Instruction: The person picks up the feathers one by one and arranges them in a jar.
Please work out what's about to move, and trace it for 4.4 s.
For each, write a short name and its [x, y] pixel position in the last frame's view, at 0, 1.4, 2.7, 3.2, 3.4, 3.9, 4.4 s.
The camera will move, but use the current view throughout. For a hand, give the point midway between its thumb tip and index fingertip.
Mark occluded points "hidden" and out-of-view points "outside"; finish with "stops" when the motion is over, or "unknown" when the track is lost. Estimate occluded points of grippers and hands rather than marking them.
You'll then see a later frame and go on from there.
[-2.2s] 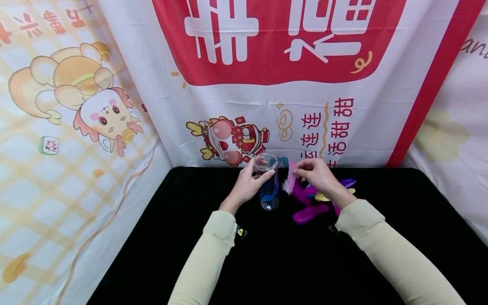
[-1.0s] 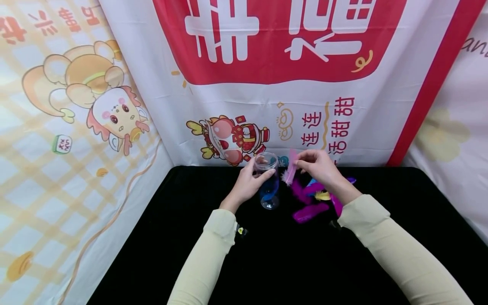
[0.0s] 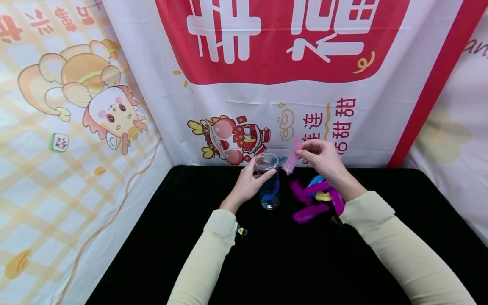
light pink feather: [292, 158] [289, 144] [276, 157] [273, 158] [272, 158] [270, 158] [269, 170]
right hand: [292, 150] [288, 140] [273, 153] [272, 154] [270, 154] [267, 155] [266, 156]

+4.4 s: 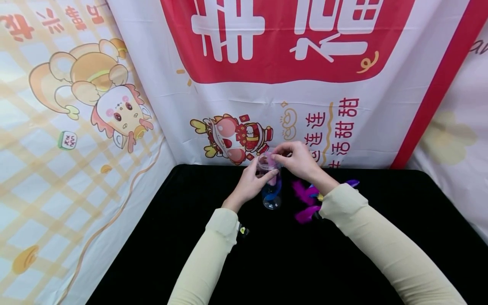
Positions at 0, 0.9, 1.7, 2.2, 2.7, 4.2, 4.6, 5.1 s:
light pink feather: [271, 169] [275, 193] stops
right hand: [268, 156] [272, 155] [277, 155] [282, 158] [287, 161] [295, 176] [296, 180] [297, 183]

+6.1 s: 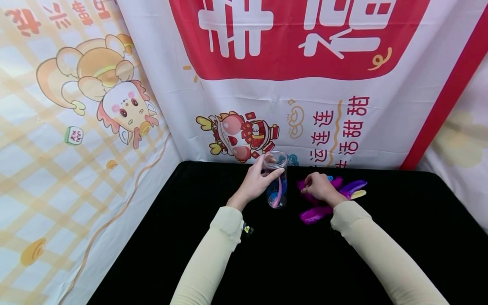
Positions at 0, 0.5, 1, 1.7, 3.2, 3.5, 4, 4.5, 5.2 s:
fluffy magenta feather: [307, 194] [304, 191] [302, 189] [303, 188] [301, 180] [301, 178] [301, 175] [300, 171] [298, 166]
right hand: [299, 188] [300, 189] [298, 189] [298, 180] [299, 172] [299, 170] [299, 166] [297, 163] [297, 158]

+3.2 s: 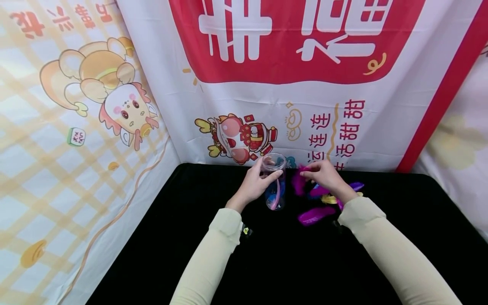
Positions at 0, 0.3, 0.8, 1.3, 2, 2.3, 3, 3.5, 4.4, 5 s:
fluffy magenta feather: [299, 181] [299, 179] [299, 176] [298, 172] [296, 167] [296, 165] [298, 156] [299, 150] [295, 141] [285, 153]
right hand: [297, 173] [297, 172] [297, 168] [295, 165] [295, 159] [295, 157] [298, 148] [300, 142] [296, 134] [284, 148]

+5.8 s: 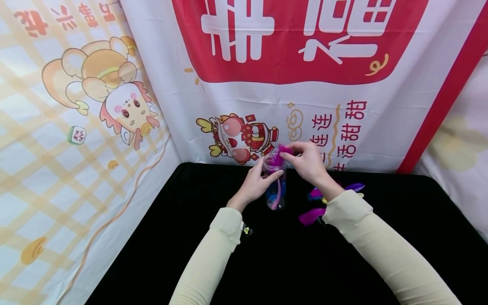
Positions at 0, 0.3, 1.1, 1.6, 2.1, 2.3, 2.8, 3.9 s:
fluffy magenta feather: [279, 158] [276, 159] [277, 161] [276, 164] [274, 171] [273, 194] stops
right hand: [277, 153] [275, 154] [279, 153] [276, 156] [273, 160] [274, 159] [277, 159] [298, 163]

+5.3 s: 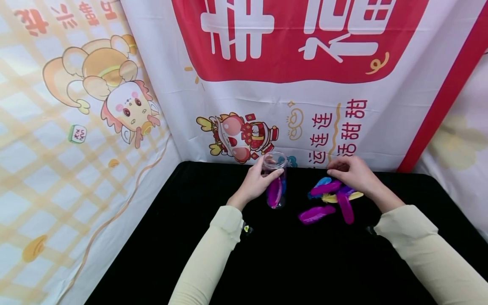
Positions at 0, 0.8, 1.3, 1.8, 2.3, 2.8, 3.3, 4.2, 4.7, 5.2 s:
long magenta feather: [345, 207] [345, 207] [345, 207] [345, 207] [345, 207] [347, 208] [347, 209] [346, 206] [341, 203] [338, 200]
right hand: [323, 171] [334, 178] [338, 182] [340, 184] [339, 190] [338, 194] [336, 197] [338, 193] [337, 190] [336, 188]

